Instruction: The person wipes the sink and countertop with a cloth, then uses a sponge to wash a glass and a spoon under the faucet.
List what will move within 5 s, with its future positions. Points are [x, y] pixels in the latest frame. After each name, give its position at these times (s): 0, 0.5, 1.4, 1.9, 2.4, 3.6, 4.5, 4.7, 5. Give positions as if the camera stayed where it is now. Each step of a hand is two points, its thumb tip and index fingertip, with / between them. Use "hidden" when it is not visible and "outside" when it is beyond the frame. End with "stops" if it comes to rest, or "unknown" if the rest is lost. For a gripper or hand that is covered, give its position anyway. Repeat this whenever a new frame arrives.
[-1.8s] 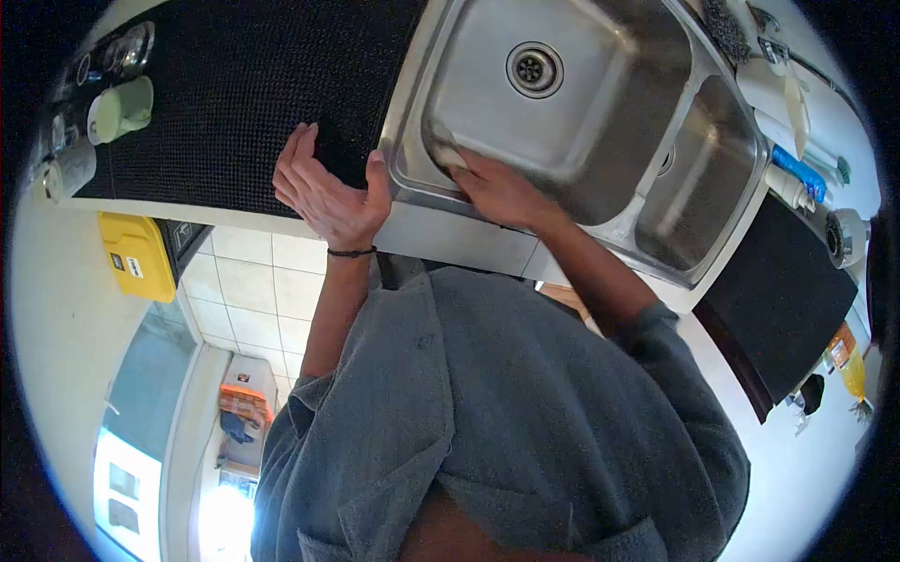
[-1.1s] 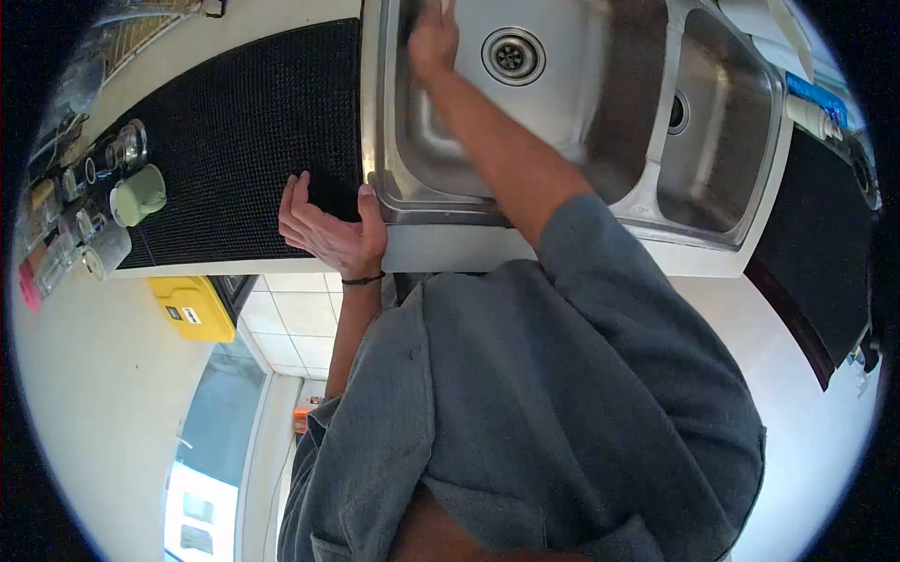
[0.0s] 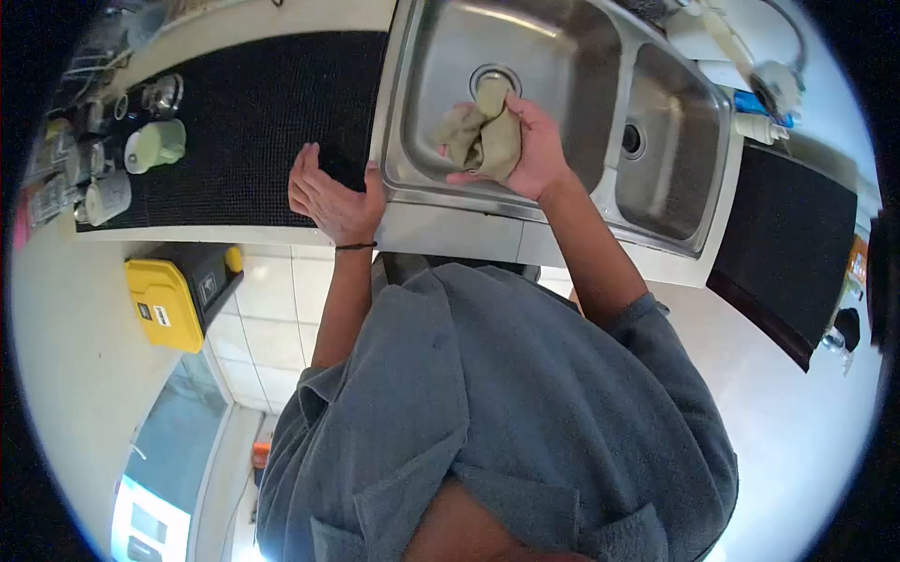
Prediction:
beige cleaning cloth: [482, 136] [557, 180] [638, 162] [649, 136] [580, 143] [518, 112] [497, 89] hidden hidden
left hand: [370, 162]/[313, 144] [532, 146]/[520, 142] [581, 148]/[581, 128] [602, 145]/[646, 97] [548, 113]/[564, 91] [498, 93]/[526, 78] [489, 85]/[489, 80] [485, 88]/[483, 83] [485, 89]/[478, 86]
right hand: [501, 103]/[458, 103] [572, 187]/[521, 168] [686, 175]/[675, 161] [656, 158]/[665, 105] [569, 165]/[549, 130] [500, 98]/[497, 96] [483, 95]/[496, 89] stops

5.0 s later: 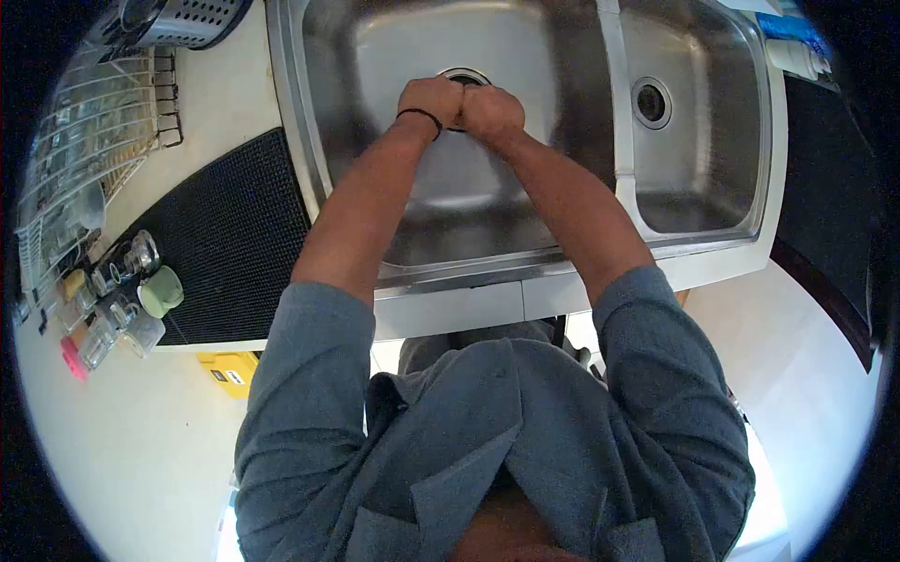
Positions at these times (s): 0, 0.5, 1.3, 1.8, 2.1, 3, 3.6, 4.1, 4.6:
beige cleaning cloth: hidden hidden hidden hidden hidden [476, 115] [489, 272] [442, 345] [422, 412]
left hand: [451, 106]/[443, 103] [450, 102]/[447, 89] [464, 95]/[462, 82] [451, 103]/[443, 97] [455, 110]/[443, 106] [450, 106]/[425, 81] [459, 272]/[449, 277] [360, 327]/[353, 343] [409, 431]/[401, 406]
right hand: [456, 110]/[470, 106] [458, 113]/[474, 102] [461, 137]/[475, 120] [463, 111]/[470, 106] [464, 109]/[470, 106] [460, 158]/[459, 123] [511, 293]/[506, 270] [549, 350]/[542, 313] [435, 404]/[440, 376]

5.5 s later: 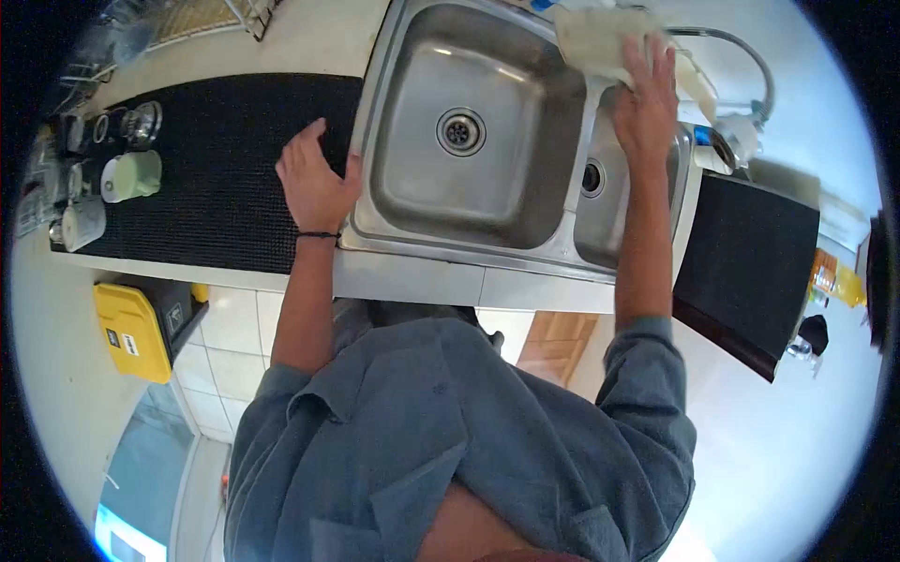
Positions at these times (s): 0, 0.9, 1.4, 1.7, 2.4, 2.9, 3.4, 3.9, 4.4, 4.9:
beige cleaning cloth: [605, 39] [520, 55] [504, 102] [478, 206] [456, 105] [482, 128] [393, 157] [409, 70] [375, 227] [493, 171]
left hand: [350, 152]/[321, 120] [346, 150]/[317, 114] [350, 147]/[319, 116] [344, 149]/[315, 118] [348, 153]/[323, 115] [352, 154]/[325, 118] [353, 157]/[331, 118] [337, 146]/[323, 121] [327, 147]/[317, 123] [348, 147]/[319, 124]
right hand: [614, 88]/[626, 49] [534, 46]/[532, 35] [499, 134]/[497, 103] [486, 222]/[485, 214] [437, 136]/[436, 109] [482, 98]/[476, 105] [385, 170]/[378, 174] [444, 51]/[431, 51] [410, 252]/[399, 224] [485, 187]/[492, 166]

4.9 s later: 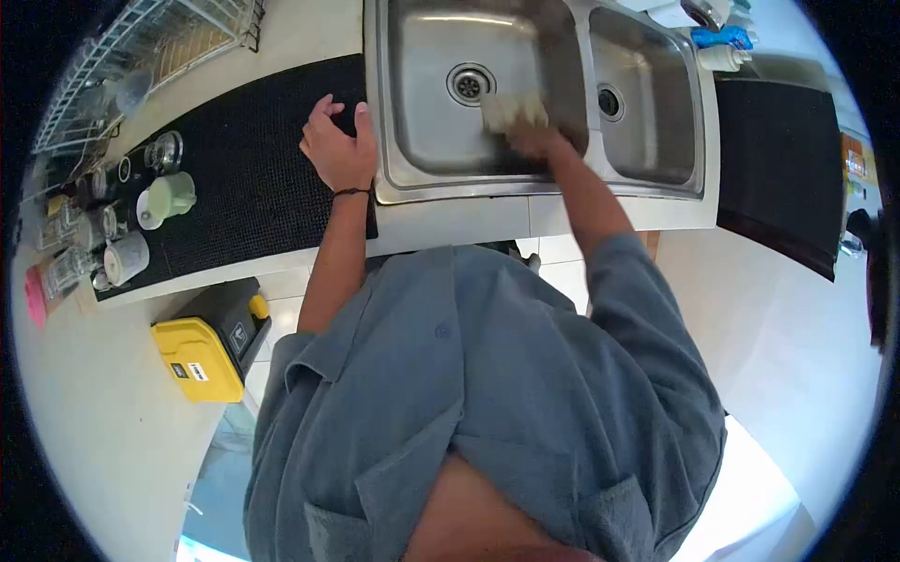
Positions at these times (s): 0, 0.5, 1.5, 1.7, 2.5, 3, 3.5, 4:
beige cleaning cloth: [512, 114] [424, 159] [426, 23] [435, 25] [554, 97] [579, 1] [596, 154] [674, 54]
left hand: [364, 109]/[331, 98] [359, 107]/[326, 98] [370, 107]/[336, 92] [371, 105]/[337, 94] [362, 105]/[338, 92] [364, 102]/[338, 92] [362, 101]/[336, 97] [390, 91]/[347, 82]
right hand: [509, 130]/[510, 111] [422, 169]/[442, 177] [439, 46]/[417, 27] [448, 49]/[431, 29] [567, 81]/[551, 71] [563, 24]/outside [599, 197]/[598, 166] [663, 71]/[672, 55]

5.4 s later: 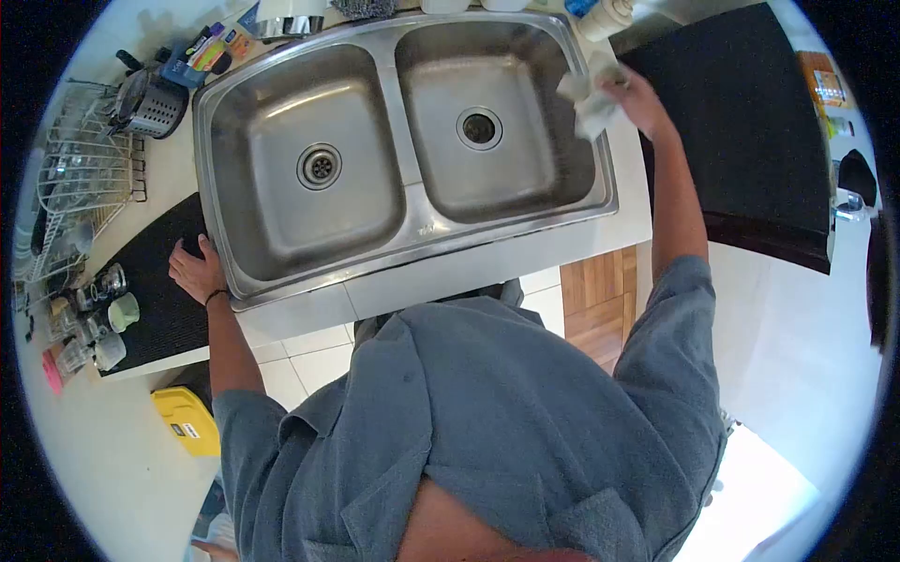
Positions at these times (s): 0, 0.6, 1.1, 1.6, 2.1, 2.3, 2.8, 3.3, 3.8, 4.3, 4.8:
beige cleaning cloth: [591, 96] outside [574, 81] [659, 203] [615, 154] [596, 187] [432, 231] [267, 283] [317, 285] [323, 296] [310, 257]
left hand: [202, 235]/[180, 240] [200, 236]/[177, 238] [201, 237]/[180, 238] [203, 234]/[180, 237] [202, 234]/[180, 239] [202, 234]/[180, 238] [198, 238]/[180, 240] [182, 249]/[176, 240] [188, 240]/[180, 236] [185, 254]/[175, 251] [190, 347]/[170, 335]
right hand: [600, 81]/[597, 74] [585, 6]/outside [577, 121]/[567, 85] [680, 200]/[674, 200] [592, 178]/[591, 147] [579, 215]/[577, 184] [407, 262]/[413, 224] [260, 327]/[241, 294] [334, 329]/[306, 299] [348, 302]/[349, 268] [327, 276]/[333, 261]

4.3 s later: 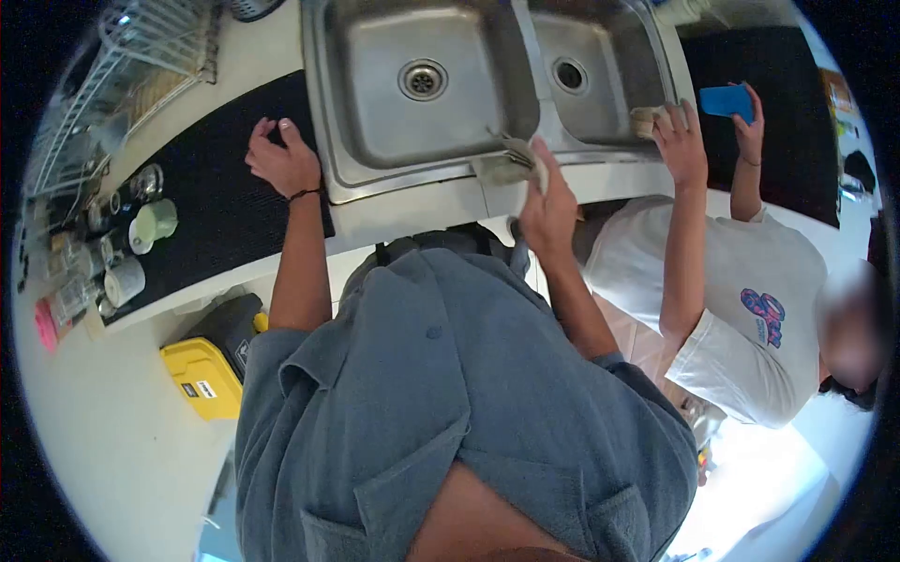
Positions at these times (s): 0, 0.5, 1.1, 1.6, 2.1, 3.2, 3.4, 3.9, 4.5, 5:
beige cleaning cloth: [512, 163] [427, 164] [454, 62] [447, 129] [402, 170] [695, 108] [676, 114] [750, 91] [746, 84] [746, 84]
left hand: [286, 122]/[265, 123] [280, 235]/[248, 220] [348, 321]/[365, 316] [308, 301]/[326, 301] [348, 211]/[341, 166] [597, 125]/[596, 135] [611, 135]/[604, 140] [595, 139]/[570, 124] [545, 140]/[523, 122] [569, 144]/[545, 111]
right hand: [532, 175]/[543, 139] [457, 170]/[457, 160] [528, 33]/[518, 22] [467, 143]/[469, 142] [455, 169]/[452, 158] [608, 128]/[578, 107] [617, 145]/[595, 126] [713, 81]/[712, 72] [661, 64]/[675, 53] outside

